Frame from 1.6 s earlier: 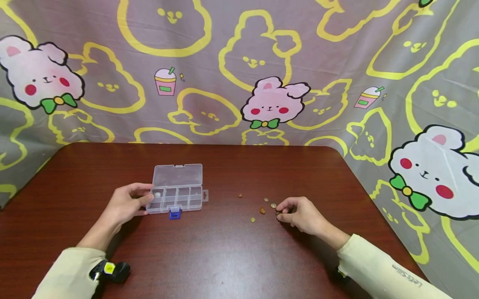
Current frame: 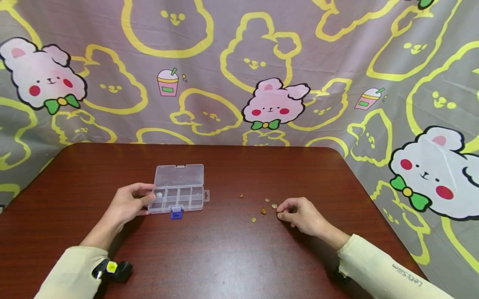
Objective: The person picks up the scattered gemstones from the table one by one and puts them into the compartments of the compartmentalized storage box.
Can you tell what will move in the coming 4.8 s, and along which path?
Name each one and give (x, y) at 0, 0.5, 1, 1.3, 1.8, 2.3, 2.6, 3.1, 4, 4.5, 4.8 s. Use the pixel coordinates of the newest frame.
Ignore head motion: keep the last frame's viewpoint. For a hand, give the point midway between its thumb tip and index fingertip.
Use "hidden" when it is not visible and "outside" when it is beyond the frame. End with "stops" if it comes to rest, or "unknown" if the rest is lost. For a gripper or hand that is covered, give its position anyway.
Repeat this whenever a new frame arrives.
small dark gemstone: (278, 213) (274, 212) (265, 211) (259, 210) (248, 208) (240, 202) (233, 200) (221, 193) (203, 188) (193, 188) (188, 187)
right hand: (279, 216) (274, 216) (266, 215) (260, 213) (249, 211) (240, 206) (234, 204) (221, 195) (203, 191) (193, 190) (187, 190)

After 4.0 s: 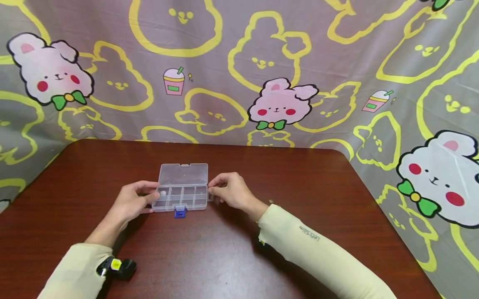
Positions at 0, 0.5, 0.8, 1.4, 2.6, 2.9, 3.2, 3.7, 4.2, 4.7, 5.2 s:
small dark gemstone: (208, 188) (198, 187) (193, 187) (188, 188) hidden hidden hidden hidden hidden hidden hidden
right hand: (208, 190) (198, 190) (192, 189) (187, 190) (193, 188) (197, 189) (202, 190) (214, 193) (235, 202) (251, 206) (267, 210)

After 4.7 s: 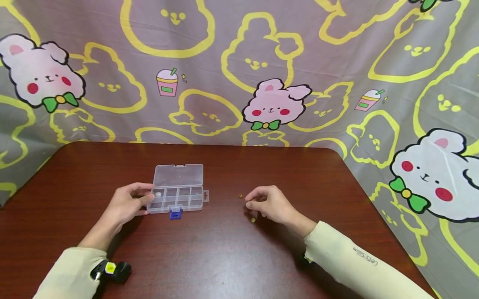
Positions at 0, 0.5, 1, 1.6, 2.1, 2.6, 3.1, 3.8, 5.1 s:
pale yellow-green gemstone: (273, 206) (273, 206) (273, 206) (274, 206) (274, 207) (274, 207) (275, 207) (268, 204) (239, 197)
right hand: (246, 205) (263, 209) (272, 210) (274, 210) (273, 210) (274, 211) (273, 210) (266, 207) (238, 200)

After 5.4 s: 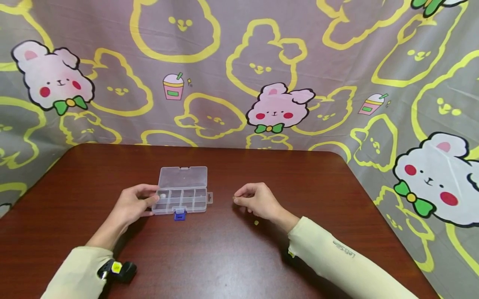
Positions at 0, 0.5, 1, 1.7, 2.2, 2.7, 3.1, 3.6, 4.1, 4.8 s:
pale yellow-green gemstone: (234, 198) (225, 194) (212, 190) (202, 189) (201, 191) (201, 191) (202, 197) stops
right hand: (234, 201) (223, 196) (211, 192) (200, 191) (199, 193) (200, 192) (203, 191) (215, 193) (230, 199) (250, 205)

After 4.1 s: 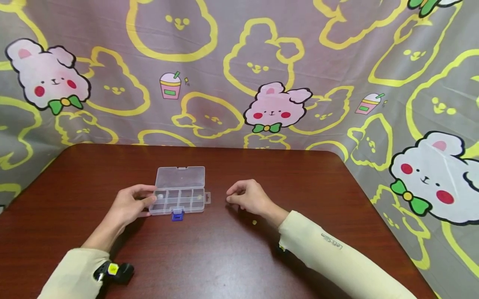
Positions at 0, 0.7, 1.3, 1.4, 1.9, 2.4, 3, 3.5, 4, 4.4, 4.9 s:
large amber gemstone: hidden hidden hidden (264, 214) (265, 213) (265, 212) (265, 213) (265, 210) (260, 208) (253, 208) (241, 208)
right hand: (228, 199) (248, 205) (262, 209) (264, 210) (265, 215) (263, 216) (264, 216) (264, 213) (260, 210) (252, 211) (240, 212)

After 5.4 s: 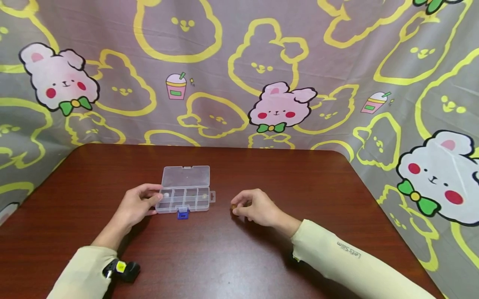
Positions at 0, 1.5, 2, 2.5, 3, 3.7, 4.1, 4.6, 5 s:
large amber gemstone: (233, 207) (209, 203) (198, 200) (186, 200) (176, 199) (167, 201) (165, 201) stops
right hand: (232, 210) (207, 206) (197, 203) (186, 202) (175, 201) (166, 203) stops

